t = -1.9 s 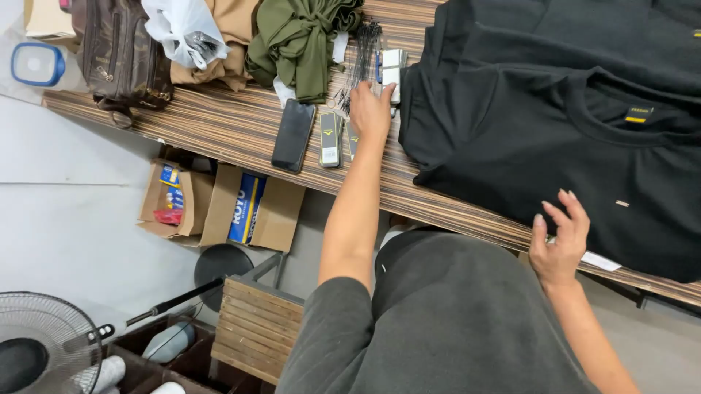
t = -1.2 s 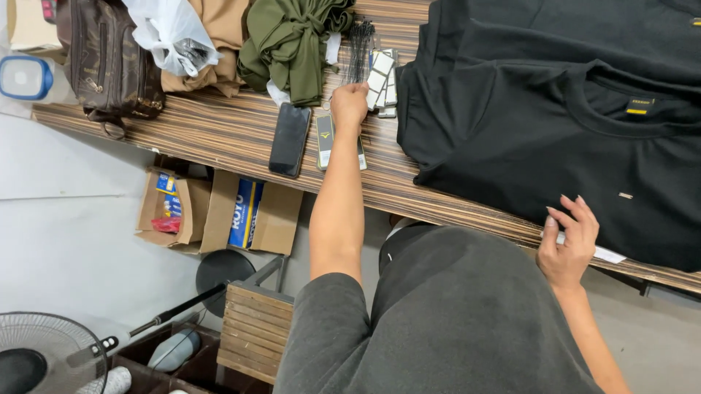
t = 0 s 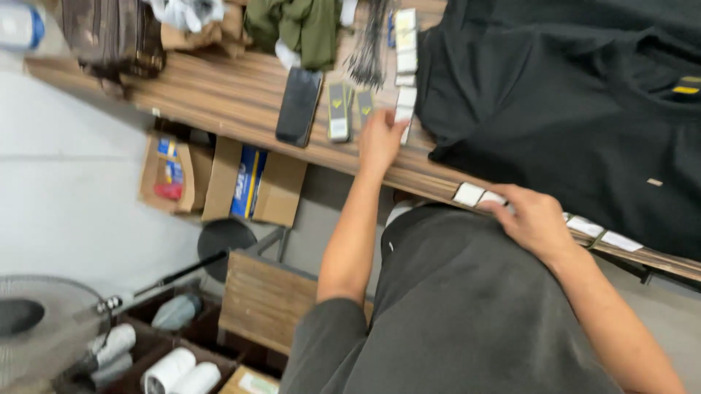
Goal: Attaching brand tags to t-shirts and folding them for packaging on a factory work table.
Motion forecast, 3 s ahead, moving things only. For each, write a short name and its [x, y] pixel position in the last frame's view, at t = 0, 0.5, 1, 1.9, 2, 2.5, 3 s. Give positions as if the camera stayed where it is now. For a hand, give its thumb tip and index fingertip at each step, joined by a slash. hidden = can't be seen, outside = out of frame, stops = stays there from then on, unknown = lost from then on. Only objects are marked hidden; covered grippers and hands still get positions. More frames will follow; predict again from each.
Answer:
white-backed hang tag: [481, 197] [499, 198] [519, 184] [527, 183] [526, 183] [517, 177] [527, 166]
black hang tag with yellow logo: [365, 107] [365, 107] [366, 93] [390, 130] [392, 130] [403, 155] [560, 189]
left hand: [406, 121]/[393, 119] [401, 114]/[380, 134] [402, 108]/[385, 106] [383, 170]/[374, 165] [383, 169]/[374, 164] [377, 173]/[359, 167] [432, 176]/[429, 172]
right hand: [486, 204]/[489, 187] [504, 204]/[510, 191] [528, 185]/[530, 182] [528, 187]/[534, 180] [528, 187]/[534, 180] [514, 183]/[535, 165] [527, 172]/[526, 166]

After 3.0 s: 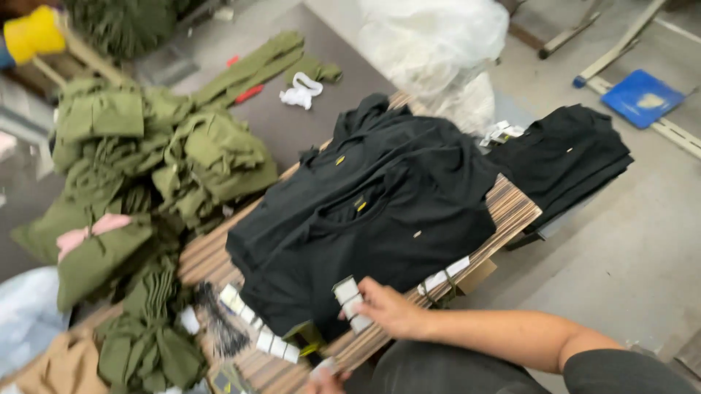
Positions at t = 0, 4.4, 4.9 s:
black hang tag with yellow logo: [310, 345] [394, 292] [389, 308]
right hand: [354, 307]/[354, 301] [383, 290]/[372, 264] [378, 309]/[362, 287]

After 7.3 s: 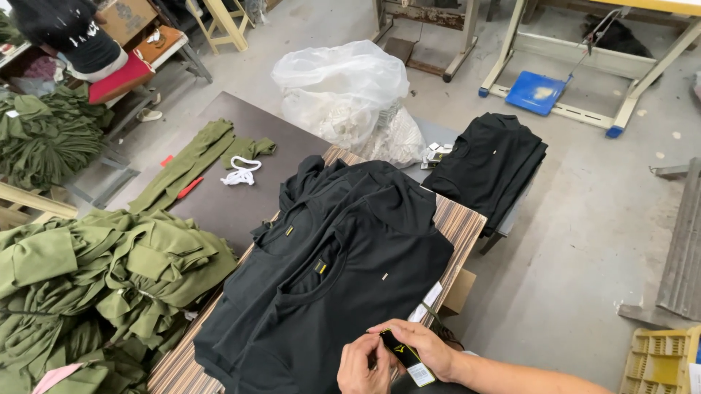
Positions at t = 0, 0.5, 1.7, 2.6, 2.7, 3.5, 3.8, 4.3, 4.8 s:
black hang tag with yellow logo: [406, 357] [407, 358] [402, 360] outside [388, 387] [417, 310] [408, 300] [406, 304] [404, 306]
thin black string fastener: [378, 335] [385, 335] [381, 338] [378, 361] [374, 350] [398, 284] [389, 277] [386, 283] [382, 280]
left hand: [378, 336]/[379, 339] [384, 338]/[385, 342] [378, 344]/[377, 342] [373, 372]/[371, 357] [371, 361]/[368, 344] [402, 289]/[398, 284] [394, 283]/[388, 278] [394, 290]/[382, 286] [387, 296]/[374, 285]
right hand: [390, 326]/[369, 334] [390, 332]/[370, 331] [387, 336]/[374, 350] [382, 375]/[371, 372] [380, 369]/[370, 363] [394, 276]/[396, 285] [389, 269]/[390, 274] stops

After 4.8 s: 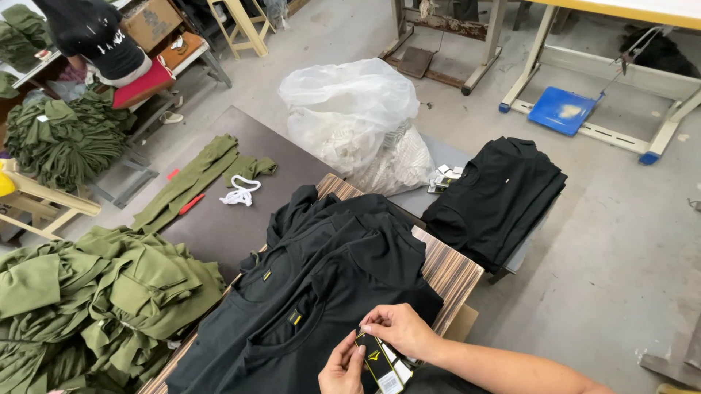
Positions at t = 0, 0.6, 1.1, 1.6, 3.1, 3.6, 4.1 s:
black hang tag with yellow logo: [379, 364] [393, 368] [373, 339] [340, 358] [313, 342] [336, 353] [327, 351]
thin black string fastener: [359, 332] [365, 331] [338, 338] [313, 345] [302, 337] [303, 339] [297, 335]
black t-shirt: [320, 337] [320, 337] [320, 337] [320, 337] [334, 359] [330, 363] [334, 357]
left hand: [365, 346]/[354, 332] [375, 351]/[367, 334] [324, 352]/[325, 345] [296, 340]/[296, 339] [297, 347]/[293, 351] [289, 346]/[289, 343] [282, 338]/[285, 337]
right hand: [362, 327]/[362, 328] [362, 329]/[363, 330] [356, 307]/[355, 305] [324, 335]/[319, 331] [306, 323]/[307, 322] [310, 319]/[313, 317] [302, 315]/[307, 313]

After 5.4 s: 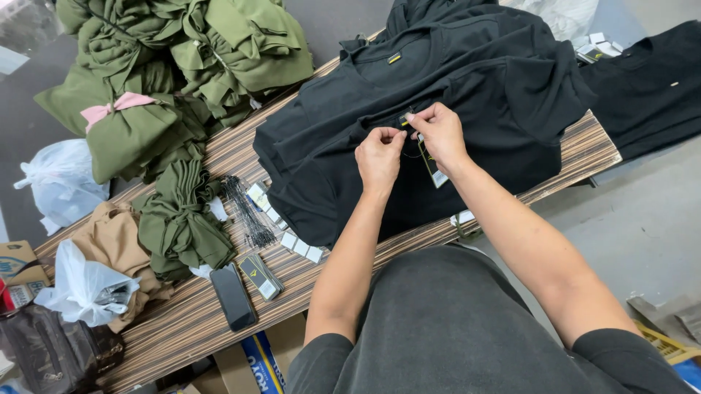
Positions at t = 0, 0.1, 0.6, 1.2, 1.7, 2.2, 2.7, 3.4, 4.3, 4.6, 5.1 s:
thin black string fastener: [410, 151] [411, 150] [413, 153] [418, 155] [416, 142] [414, 136] [414, 135] [408, 127] [409, 129] [409, 133] [406, 126]
left hand: [403, 133]/[399, 134] [404, 135]/[396, 134] [407, 138]/[389, 134] [412, 136]/[403, 135] [414, 146]/[397, 143] [414, 140]/[406, 136] [411, 141]/[411, 141] [399, 134]/[399, 133] [401, 134]/[401, 138] [401, 135]/[400, 140] [400, 130]/[399, 124]
right hand: [407, 114]/[413, 118] [408, 114]/[413, 116] [414, 118]/[419, 122] [418, 117]/[423, 123] [411, 131]/[417, 130] [417, 129]/[422, 127] [417, 127]/[424, 126] [414, 116]/[421, 119] [413, 112]/[420, 119] [412, 117]/[419, 122] [410, 118]/[416, 119]

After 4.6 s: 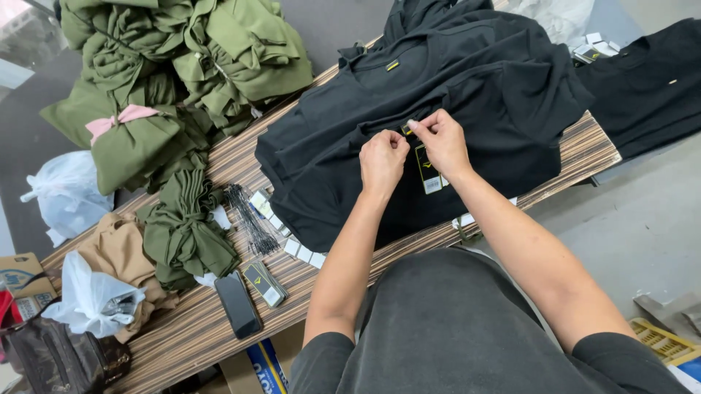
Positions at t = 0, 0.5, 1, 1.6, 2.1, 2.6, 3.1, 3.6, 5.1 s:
left hand: [402, 140]/[401, 146] [400, 135]/[400, 129] [398, 139]/[396, 134] [398, 134]/[396, 131] [409, 120]/[407, 118] [419, 126]/[417, 121] [420, 134]/[419, 126] [411, 116]/[413, 114] [424, 130]/[423, 124]
right hand: [412, 122]/[419, 127] [410, 123]/[416, 124] [412, 127]/[418, 129] [407, 128]/[414, 129] [410, 128]/[415, 128] [412, 130]/[418, 129] [413, 135]/[420, 134] [415, 131]/[421, 132] [419, 136]/[423, 135]

